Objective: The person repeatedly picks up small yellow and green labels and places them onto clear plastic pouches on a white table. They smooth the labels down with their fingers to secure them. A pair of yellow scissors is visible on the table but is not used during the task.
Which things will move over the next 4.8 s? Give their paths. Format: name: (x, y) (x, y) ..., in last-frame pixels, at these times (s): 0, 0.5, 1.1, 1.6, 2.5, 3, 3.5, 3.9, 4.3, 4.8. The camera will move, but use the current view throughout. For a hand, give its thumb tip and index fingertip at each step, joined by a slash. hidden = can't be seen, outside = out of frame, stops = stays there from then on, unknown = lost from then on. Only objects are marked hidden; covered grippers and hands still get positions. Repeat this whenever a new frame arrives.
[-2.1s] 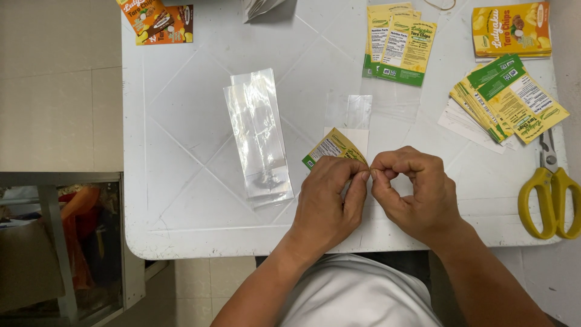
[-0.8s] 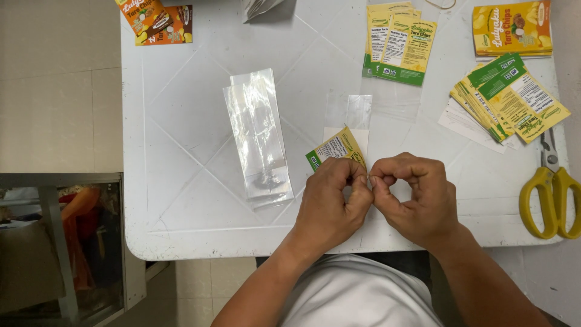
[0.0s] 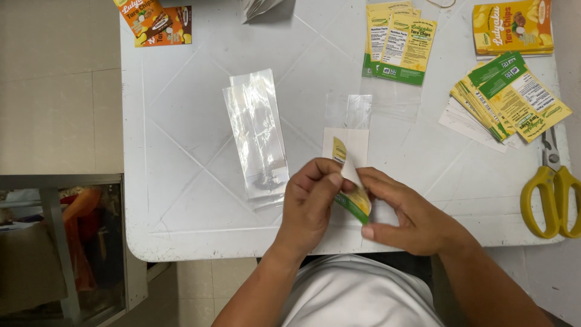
yellow and green label: (350, 186) (349, 186) (324, 156) (342, 156) stops
left hand: (341, 176)/(345, 177) (346, 175)/(343, 167) (324, 155)/(290, 144) (335, 160)/(328, 149) (341, 165)/(329, 149) (341, 166)/(329, 149) (340, 165)/(331, 143) stops
right hand: (356, 227)/(341, 191) (358, 188)/(350, 187) (350, 194)/(355, 155) (359, 175)/(367, 157) (363, 167)/(371, 153) (362, 169)/(370, 155) (363, 168)/(371, 154) (362, 168)/(370, 153) (362, 167)/(368, 154) (360, 109)/(368, 115)

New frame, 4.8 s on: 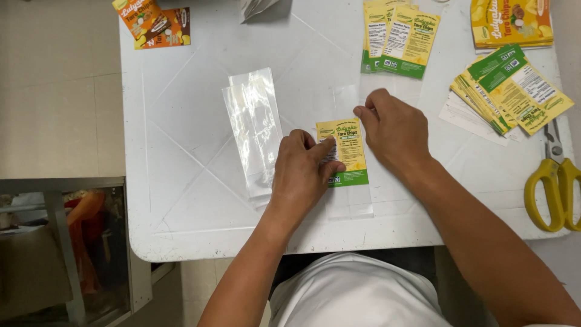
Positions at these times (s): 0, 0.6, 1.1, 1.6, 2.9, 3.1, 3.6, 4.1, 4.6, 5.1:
yellow and green label: (342, 153) (346, 138) (336, 144) (351, 177) (408, 118) (423, 34) (414, 51) stops
clear plastic pouch: (346, 153) (346, 153) (346, 153) (351, 179) (422, 126) (423, 41) (413, 54) stops
white backing paper: hidden hidden (314, 255) (292, 235) (259, 206) (263, 107) outside outside stops
clear plastic pouch: (256, 130) (256, 130) (256, 130) (256, 130) (256, 130) (256, 130) (256, 130) (256, 130) (265, 139) (309, 147)
left hand: (341, 163)/(330, 140) (336, 144)/(304, 101) (301, 272)/(274, 228) (264, 248)/(264, 241) (237, 211)/(233, 200) (247, 127)/(234, 106) outside outside (277, 157)/(222, 119) (311, 161)/(302, 144)
right hand: (360, 106)/(369, 111) (347, 130)/(345, 124) (321, 179)/(335, 140) (346, 263)/(342, 234) (463, 145)/(470, 112) (463, 81)/(463, 54) (386, 125)/(402, 89) (391, 116)/(404, 87) (412, 99)/(419, 83) (520, 111)/(564, 114)

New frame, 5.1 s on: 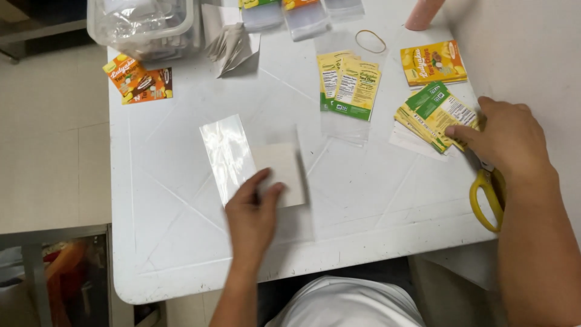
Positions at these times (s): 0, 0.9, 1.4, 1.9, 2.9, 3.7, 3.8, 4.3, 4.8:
yellow and green label: (445, 114) (372, 176) (320, 201) (309, 204) (310, 199) (311, 199) (311, 199) (314, 186) (318, 174)
clear plastic pouch: (277, 174) (297, 174) stops
left hand: (278, 185)/(270, 172) (305, 193)/(295, 174) (316, 205)/(315, 202) (330, 201)/(311, 206) (332, 202)/(312, 210) (332, 198)/(311, 208) (332, 198)/(311, 208) (321, 187)/(300, 182) (331, 196)/(334, 194)
right hand: (446, 129)/(481, 129) (396, 170)/(391, 156) (344, 199)/(340, 185) (346, 202)/(346, 192) (344, 203)/(357, 202) (343, 198)/(354, 199) (343, 198)/(354, 199) (350, 191)/(365, 184) (342, 191)/(357, 187)

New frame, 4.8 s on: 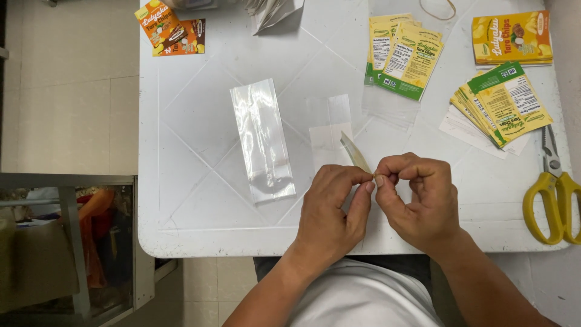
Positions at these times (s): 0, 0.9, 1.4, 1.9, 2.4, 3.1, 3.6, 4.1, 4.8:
yellow and green label: (356, 156) (359, 195) (347, 178) (356, 198) (340, 175) (333, 152) stops
left hand: (368, 183)/(372, 181) (343, 192)/(346, 193) (339, 185)/(343, 190) (357, 190)/(350, 176) (335, 175)/(309, 144) (321, 158)/(320, 149) (329, 164)/(322, 146) stops
right hand: (379, 178)/(400, 177) (385, 177)/(386, 169) (346, 215)/(360, 169) (359, 200)/(356, 189) (349, 180)/(358, 182) (352, 158)/(365, 161) stops

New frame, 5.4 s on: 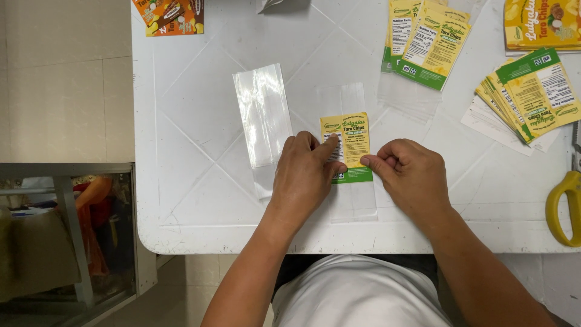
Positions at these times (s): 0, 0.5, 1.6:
right hand: (365, 156)/(380, 161) (365, 156)/(380, 161) (364, 127)/(364, 112)

